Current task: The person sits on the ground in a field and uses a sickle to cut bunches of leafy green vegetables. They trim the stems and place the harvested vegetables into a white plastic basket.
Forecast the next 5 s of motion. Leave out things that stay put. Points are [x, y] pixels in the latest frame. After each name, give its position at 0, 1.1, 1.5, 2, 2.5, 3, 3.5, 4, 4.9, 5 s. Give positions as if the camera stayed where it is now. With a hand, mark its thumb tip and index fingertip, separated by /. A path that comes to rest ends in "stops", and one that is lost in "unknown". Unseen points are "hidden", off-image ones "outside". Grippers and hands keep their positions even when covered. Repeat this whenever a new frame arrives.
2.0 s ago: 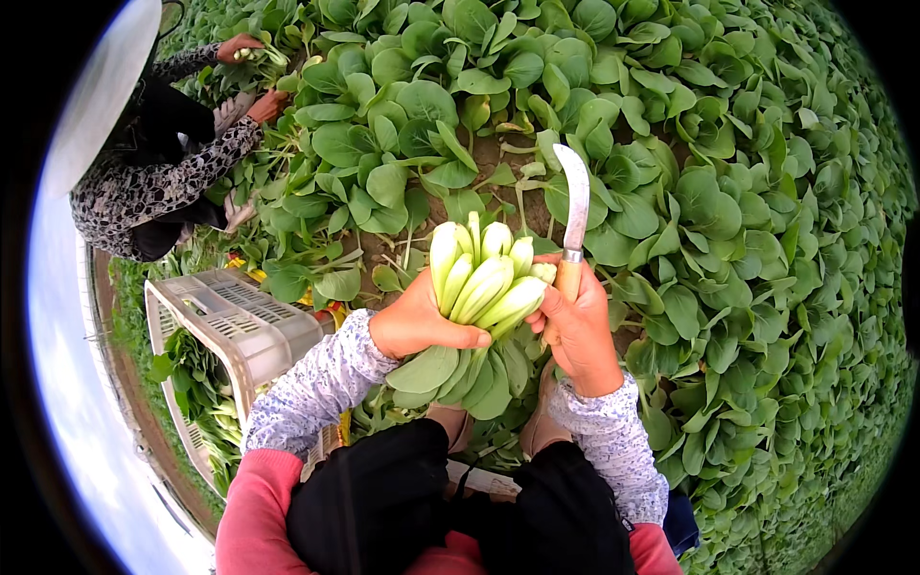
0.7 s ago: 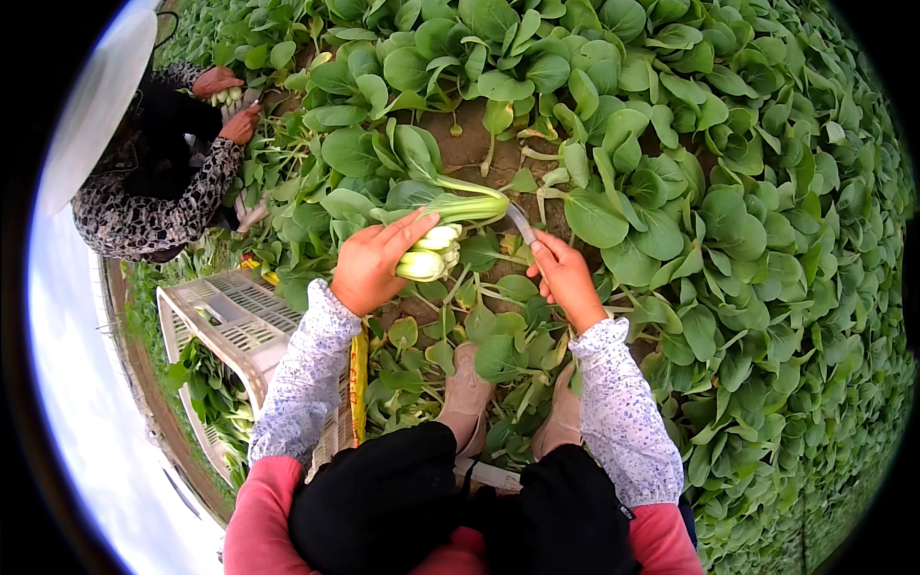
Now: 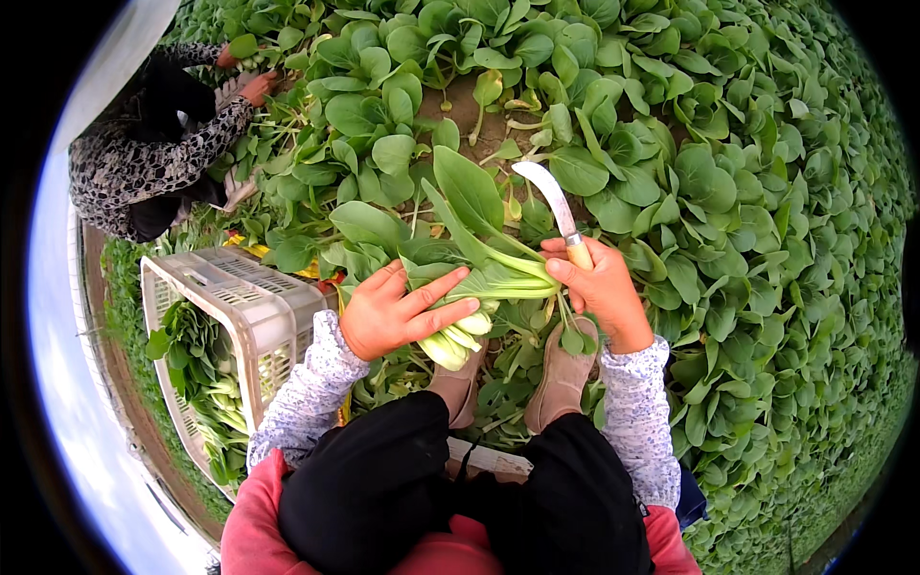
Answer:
curved sickle with wooden handle: [562, 218] [623, 183] [552, 176] [521, 145] [431, 142] [439, 165] [434, 176] [495, 207] [558, 216] [554, 221]
large bunch of bok choy: [443, 325] [446, 306] [437, 264] [405, 154] [366, 195] [383, 215] [377, 219] [412, 252] [464, 328] [465, 329]
left hand: [431, 308]/[480, 300] [455, 342]/[448, 230] [448, 304]/[460, 220] [385, 182]/[415, 118] [363, 223]/[362, 173] [370, 235]/[378, 187] [357, 237]/[373, 192] [401, 282]/[413, 222] [445, 308]/[487, 287] [447, 310]/[490, 289]
right hand: [548, 260]/[552, 257] [563, 219]/[582, 200] [500, 244]/[508, 215] [525, 165]/[521, 162] [441, 155]/[439, 142] [451, 176]/[450, 164] [441, 191]/[438, 179] [507, 220]/[506, 206] [549, 251]/[540, 245] [544, 260]/[536, 251]

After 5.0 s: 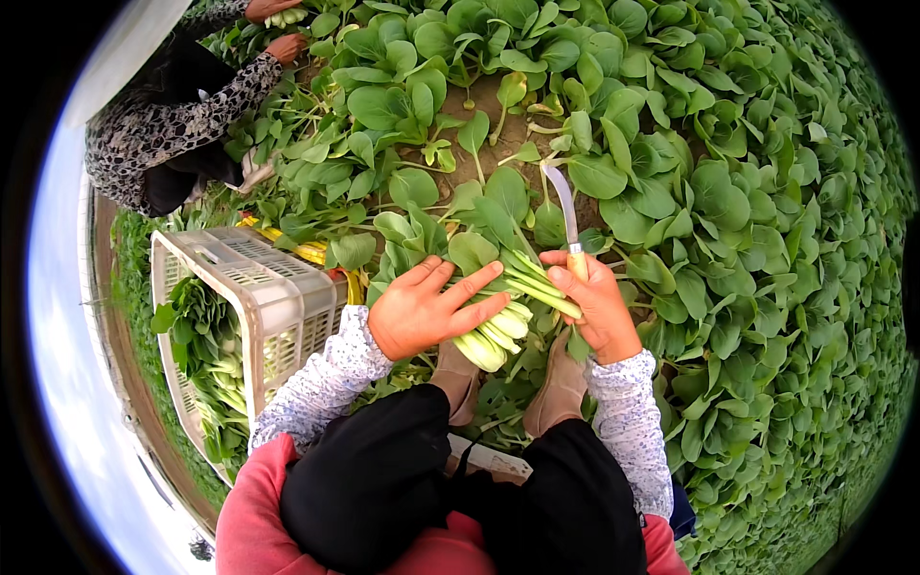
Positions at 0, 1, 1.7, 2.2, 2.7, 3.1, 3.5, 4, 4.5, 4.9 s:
curved sickle with wooden handle: [571, 226] [547, 238] [581, 178] [473, 163] [442, 146] [490, 186] [642, 167] hidden hidden [127, 424]
large bunch of bok choy: [474, 325] [419, 225] [476, 192] [406, 181] [393, 188] [399, 210] [469, 316] [320, 461] [179, 473] [201, 494]
left hand: [458, 305]/[502, 288] [439, 252]/[437, 188] [466, 225]/[476, 151] [380, 207]/[403, 151] [374, 211]/[391, 164] [390, 217]/[408, 171] [432, 297]/[467, 278] [301, 405]/[295, 419] [211, 477]/[161, 419] [213, 516]/[183, 403]
right hand: [558, 264]/[551, 254] [538, 293]/[547, 279] [535, 212]/[547, 205] [482, 179]/[483, 167] [452, 158]/[452, 147] [503, 197]/[503, 191] [598, 236]/[593, 208] outside unknown

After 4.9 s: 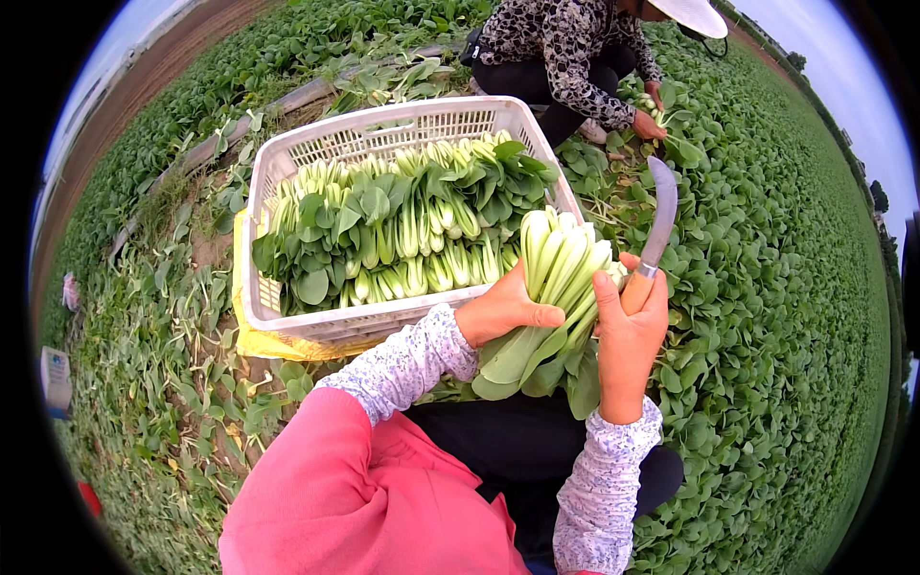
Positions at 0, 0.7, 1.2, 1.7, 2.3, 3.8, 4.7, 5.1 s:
curved sickle with wooden handle: [657, 240] [657, 212] [624, 192] [619, 192] [602, 189] [736, 508] [625, 342] [598, 294]
large bunch of bok choy: [553, 290] [418, 186] [374, 197] [382, 181] [382, 182] [414, 177] stops
left hand: [564, 318]/[576, 244] [435, 218]/[422, 153] [396, 206]/[377, 170] [403, 175]/[390, 152] [407, 188]/[397, 167] [574, 254]/[594, 241] [579, 285]/[593, 277] [564, 285]/[575, 278]
right hand: [601, 278]/[623, 266] [609, 227]/[614, 225] [579, 215]/[586, 215] [575, 213]/[582, 214] [564, 209]/[573, 210] [720, 491]/[722, 485] [629, 354]/[626, 346] [599, 305]/[599, 299]

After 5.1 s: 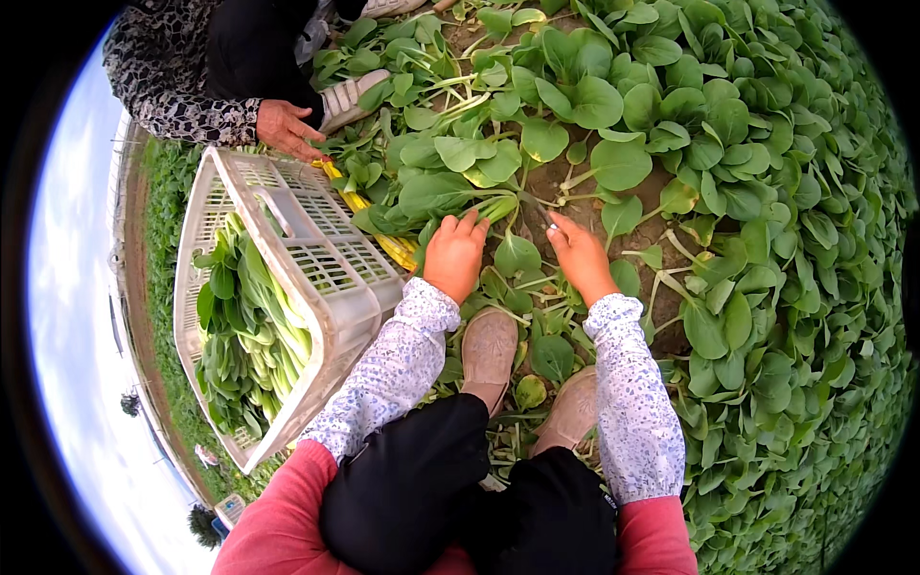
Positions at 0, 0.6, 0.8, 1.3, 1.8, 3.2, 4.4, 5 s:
curved sickle with wooden handle: [543, 211] [618, 276] [661, 295] [551, 260] [498, 206] hidden [655, 312] [611, 319]
small bunch of bok choy: [467, 208] [538, 281] [576, 302] [481, 261] [444, 209] [438, 236] [499, 331] [536, 354]
left hand: [471, 243]/[483, 220] [506, 306]/[528, 295] [539, 332]/[568, 304] [461, 275]/[478, 230] [434, 227]/[426, 174] [446, 234]/[432, 222] [532, 331]/[530, 291] [543, 368]/[551, 336]
right hand: [550, 230]/[552, 213] [589, 301]/[590, 281] [608, 319]/[618, 303] [556, 283]/[553, 272] [508, 218]/[507, 202] [495, 265]/[495, 254] [623, 324]/[623, 323] [578, 347]/[592, 343]

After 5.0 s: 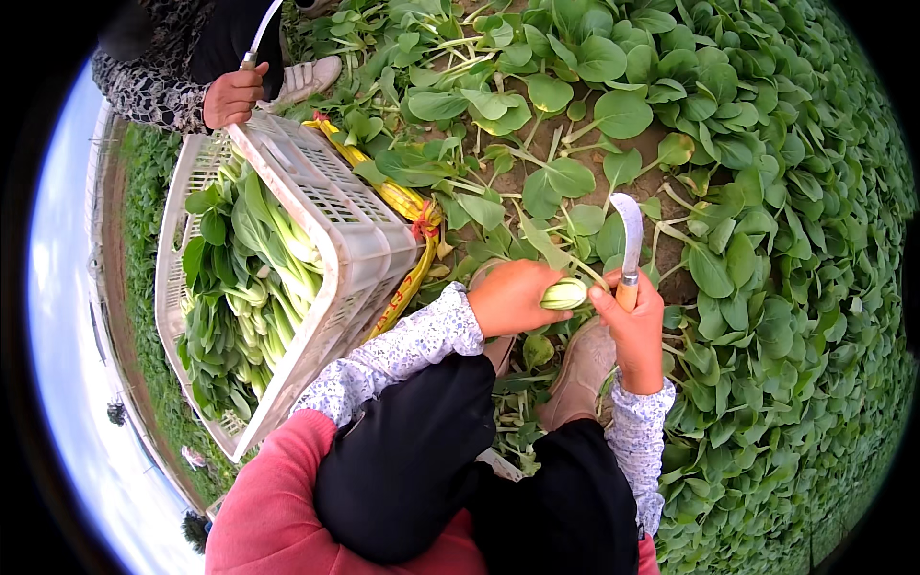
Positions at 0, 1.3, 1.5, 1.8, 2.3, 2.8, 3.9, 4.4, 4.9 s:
curved sickle with wooden handle: [631, 254] [683, 356] [793, 467] hidden outside outside [667, 436] [683, 444] [699, 453]
small bunch of bok choy: [558, 295] [551, 354] [512, 474] outside outside outside [699, 392] [689, 363] [690, 423]
left hand: [563, 313]/[568, 279] [546, 357]/[546, 346] [535, 476]/[523, 470] outside outside outside [704, 381]/[717, 388] [694, 351]/[707, 360] [686, 418]/[707, 428]
right hand: [601, 284]/[613, 281] [682, 393]/[697, 397] [720, 489]/[746, 486] outside outside outside [660, 448]/[663, 436] [670, 399]/[675, 395] [688, 452]/[688, 435]

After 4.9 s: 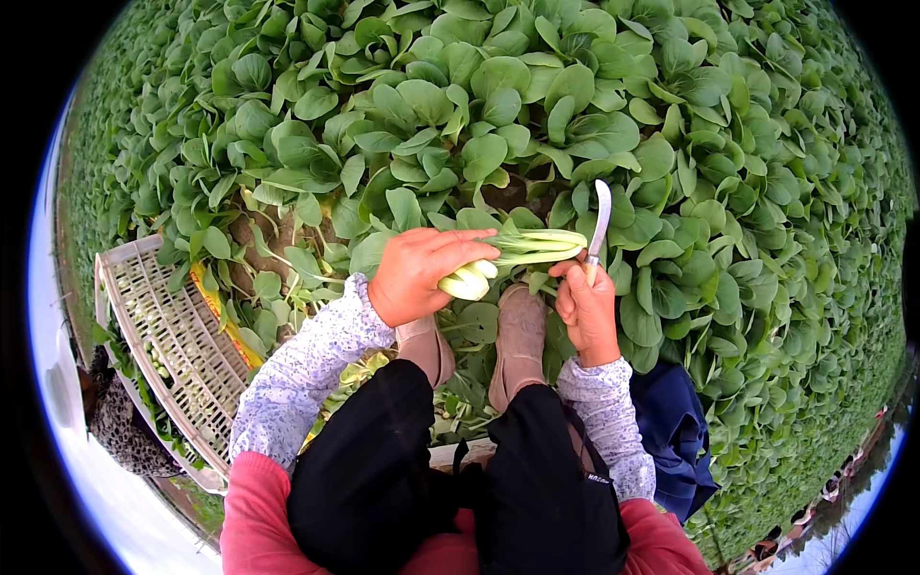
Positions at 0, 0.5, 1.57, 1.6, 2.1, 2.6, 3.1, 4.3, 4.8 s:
curved sickle with wooden handle: [597, 240] [568, 282] [518, 233] [522, 227] [468, 178] [490, 212] [613, 206] [470, 202] [462, 169]
small bunch of bok choy: [466, 279] [508, 317] [409, 216] [405, 209] [384, 217] [376, 224] [444, 308] [425, 195] [382, 207]
left hand: [466, 278]/[491, 252] [514, 343]/[534, 245] [378, 222]/[427, 174] [371, 219]/[415, 172] [363, 224]/[394, 184] [387, 234]/[389, 184] [458, 346]/[469, 257] [394, 218]/[424, 148] [366, 228]/[384, 171]
right hand: [570, 264]/[565, 245] [519, 336]/[528, 306] [523, 261]/[522, 246] [526, 252]/[524, 236] [479, 195]/[480, 180] [500, 243]/[506, 235] [547, 261]/[573, 218] [484, 223]/[482, 203] [469, 181]/[469, 164]

